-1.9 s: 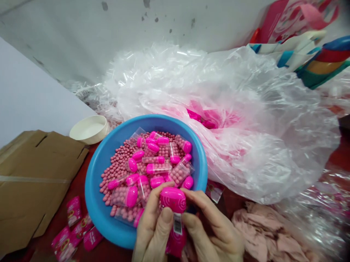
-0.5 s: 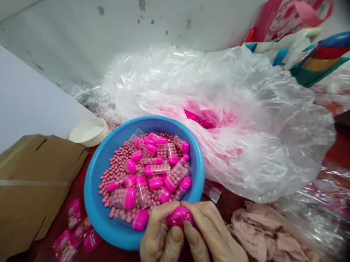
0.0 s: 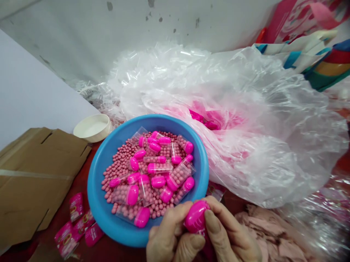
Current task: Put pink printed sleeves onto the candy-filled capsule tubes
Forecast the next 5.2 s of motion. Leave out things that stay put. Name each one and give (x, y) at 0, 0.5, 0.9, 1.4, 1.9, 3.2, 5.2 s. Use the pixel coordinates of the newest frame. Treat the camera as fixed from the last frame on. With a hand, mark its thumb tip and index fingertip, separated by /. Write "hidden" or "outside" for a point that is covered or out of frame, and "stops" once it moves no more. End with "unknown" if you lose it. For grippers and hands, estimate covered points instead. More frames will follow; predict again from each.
candy capsule tube with pink printed sleeve: (198, 222) (213, 224) (208, 232) (204, 236) (200, 237) outside outside

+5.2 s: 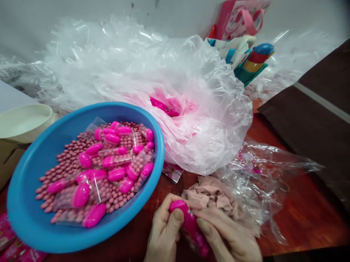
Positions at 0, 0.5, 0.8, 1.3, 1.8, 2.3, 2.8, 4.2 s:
candy capsule tube with pink printed sleeve: (189, 226) (189, 241) (186, 242) (183, 237) (184, 243) (181, 241) (172, 243) (181, 240)
left hand: (179, 206)/(188, 212) (186, 219)/(191, 235) (187, 222)/(188, 236) (179, 210)/(186, 223) (186, 221)/(187, 212) (181, 213)/(185, 216) (177, 210)/(185, 221) (184, 219)/(187, 217)

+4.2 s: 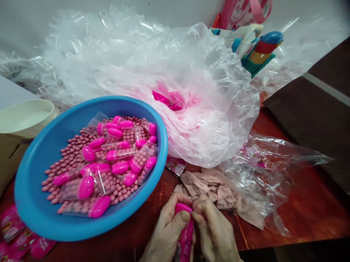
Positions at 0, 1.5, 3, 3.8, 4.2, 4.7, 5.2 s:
candy capsule tube with pink printed sleeve: (186, 230) (187, 211) (194, 215) (186, 229) (183, 228) (179, 224) (183, 213)
left hand: (189, 210)/(191, 208) (179, 203)/(189, 207) (199, 219)/(204, 222) (184, 198)/(189, 204) (191, 223)/(194, 208) (187, 213)/(183, 208) (169, 204)/(180, 200)
right hand: (198, 211)/(196, 224) (195, 223)/(194, 206) (203, 213)/(199, 209) (194, 210)/(193, 217) (199, 215)/(195, 226) (201, 226)/(192, 216) (191, 225)/(189, 203)

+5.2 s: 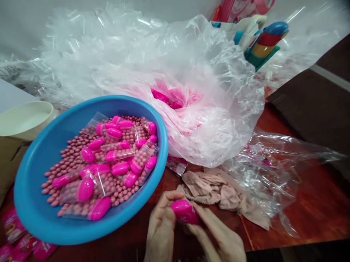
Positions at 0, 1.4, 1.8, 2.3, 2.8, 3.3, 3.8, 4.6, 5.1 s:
candy capsule tube with pink printed sleeve: (185, 215) (188, 216) (187, 217) (176, 208) (182, 223) (183, 228) (188, 233) (179, 223) (185, 216)
left hand: (170, 205)/(182, 201) (178, 211)/(187, 203) (180, 210)/(187, 204) (182, 207)/(183, 198) (175, 198)/(184, 196) (176, 198)/(190, 199) (179, 205)/(192, 201) (174, 193)/(187, 200) (180, 207)/(188, 194)
right hand: (193, 227)/(191, 204) (199, 209)/(195, 217) (196, 210)/(190, 212) (208, 196)/(206, 185) (207, 181)/(208, 181) (186, 212)/(182, 202) (196, 209)/(189, 216) (176, 223)/(177, 198) (191, 207)/(187, 192)

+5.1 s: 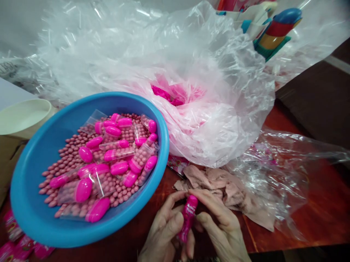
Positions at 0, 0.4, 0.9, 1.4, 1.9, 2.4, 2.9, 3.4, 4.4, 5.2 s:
candy capsule tube with pink printed sleeve: (187, 218) (188, 229) (192, 230) (193, 237) (190, 234) (188, 238) (189, 220) (195, 221) (187, 221) (183, 225)
left hand: (181, 209)/(190, 195) (189, 223)/(190, 195) (196, 226)/(197, 199) (197, 243)/(196, 203) (196, 239)/(202, 216) (196, 246)/(203, 222) (184, 207)/(181, 202) (176, 209)/(188, 205) (172, 215)/(177, 228) (169, 216)/(172, 230)
right hand: (193, 208)/(189, 193) (192, 213)/(190, 205) (198, 210)/(191, 203) (201, 225)/(195, 220) (206, 223)/(203, 227) (209, 226)/(211, 245) (187, 230)/(188, 201) (192, 223)/(187, 206) (195, 226)/(185, 211) (195, 231)/(182, 214)

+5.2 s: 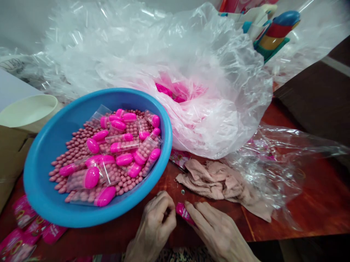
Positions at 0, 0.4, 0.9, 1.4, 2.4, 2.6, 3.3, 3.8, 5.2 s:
candy capsule tube with pink printed sleeve: (185, 213) (182, 210) (178, 206) (180, 205) (193, 208) (192, 211) (188, 216) (188, 207) (182, 227)
left hand: (171, 205)/(174, 218) (171, 207)/(178, 211) (169, 207)/(176, 212) (173, 207)/(173, 213) (178, 208)/(177, 199) (183, 215)/(184, 202) (186, 207)/(191, 215) (191, 212)/(184, 200) (200, 238)/(189, 206)
right hand: (196, 218)/(184, 203) (196, 216)/(183, 202) (192, 213)/(179, 198) (197, 212)/(182, 199) (197, 211)/(189, 198) (197, 217)/(189, 204) (198, 222)/(184, 206) (200, 219)/(195, 198) (198, 214)/(198, 225)

